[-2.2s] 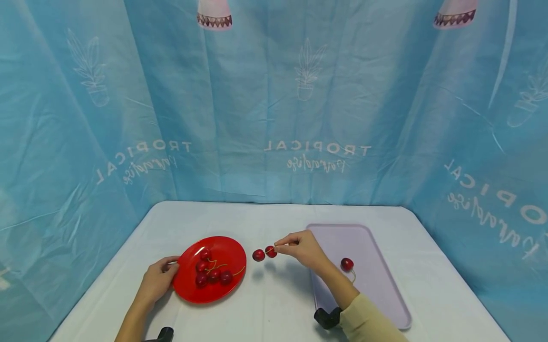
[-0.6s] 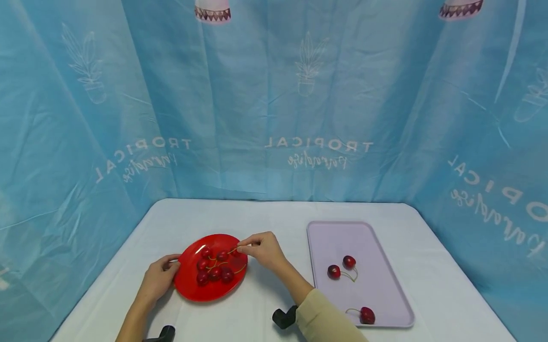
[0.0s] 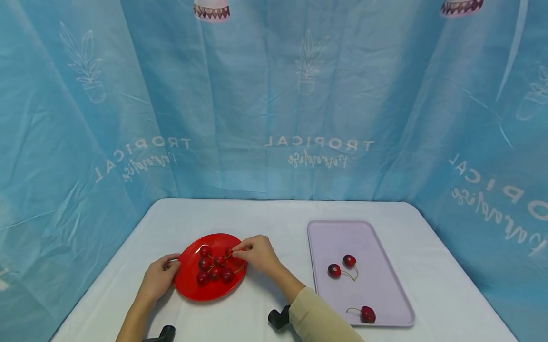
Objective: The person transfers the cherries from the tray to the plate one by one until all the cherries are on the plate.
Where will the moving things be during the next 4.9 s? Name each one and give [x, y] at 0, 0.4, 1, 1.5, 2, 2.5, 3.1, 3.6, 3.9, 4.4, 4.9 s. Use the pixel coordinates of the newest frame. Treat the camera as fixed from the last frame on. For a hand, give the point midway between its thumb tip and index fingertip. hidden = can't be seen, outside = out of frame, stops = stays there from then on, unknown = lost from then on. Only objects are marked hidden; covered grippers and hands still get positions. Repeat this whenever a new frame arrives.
right hand: [234, 254] [235, 257] [249, 254] [265, 253] [279, 254] [289, 253] [301, 253] [313, 254] [319, 255] [330, 256] [343, 262]

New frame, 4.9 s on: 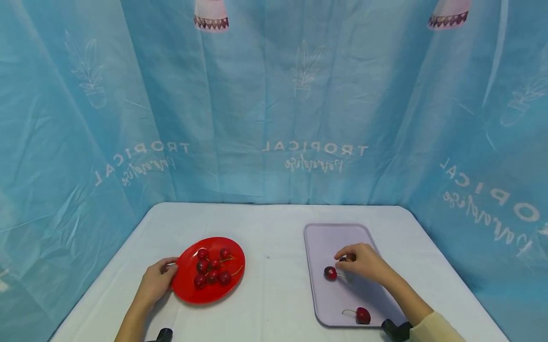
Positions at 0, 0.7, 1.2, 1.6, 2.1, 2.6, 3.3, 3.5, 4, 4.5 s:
pair of red cherries joined at the stems: [337, 269] [337, 269] [339, 270] [338, 275] [337, 264] [333, 261] [319, 255] [314, 254] [297, 251] [282, 250]
right hand: [338, 263] [347, 276] [347, 280] [348, 281] [349, 270] [345, 265] [332, 260] [327, 258] [311, 255] [296, 255]

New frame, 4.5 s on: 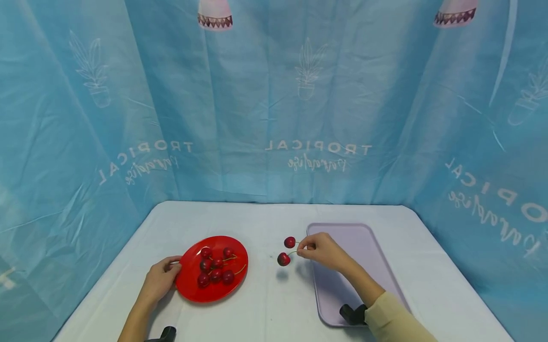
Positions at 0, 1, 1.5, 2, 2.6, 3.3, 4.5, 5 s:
pair of red cherries joined at the stems: [287, 251] [261, 256] [247, 262] [238, 271] [230, 273] [227, 277] stops
right hand: [300, 254] [273, 257] [259, 263] [249, 270] [240, 272] [240, 270] [270, 261] [285, 263]

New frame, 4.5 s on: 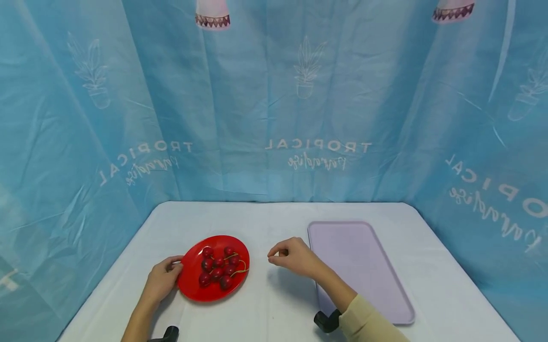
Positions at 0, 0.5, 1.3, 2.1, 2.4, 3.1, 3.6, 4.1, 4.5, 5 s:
single red cherry with stem: [367, 313] [367, 313] [367, 313] [367, 313] [367, 313] [367, 313] [367, 313] [368, 314] [353, 299] [359, 291]
right hand: [270, 260] [285, 262] [305, 266] [326, 277] [333, 286] [343, 300] [349, 307] [349, 308] [347, 291] [364, 284]

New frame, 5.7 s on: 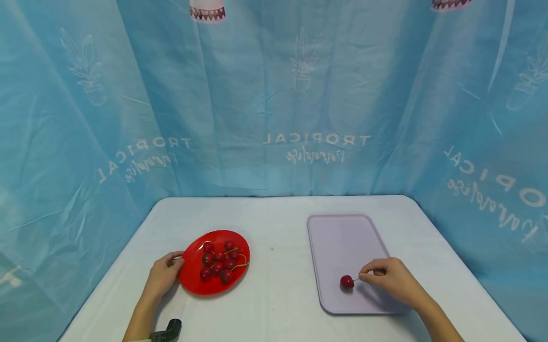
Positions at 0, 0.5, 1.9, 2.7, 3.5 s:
single red cherry with stem: [347, 282] [339, 274] [295, 264] [266, 262] [236, 267]
right hand: [362, 277] [353, 272] [309, 258] [280, 256] [248, 260]

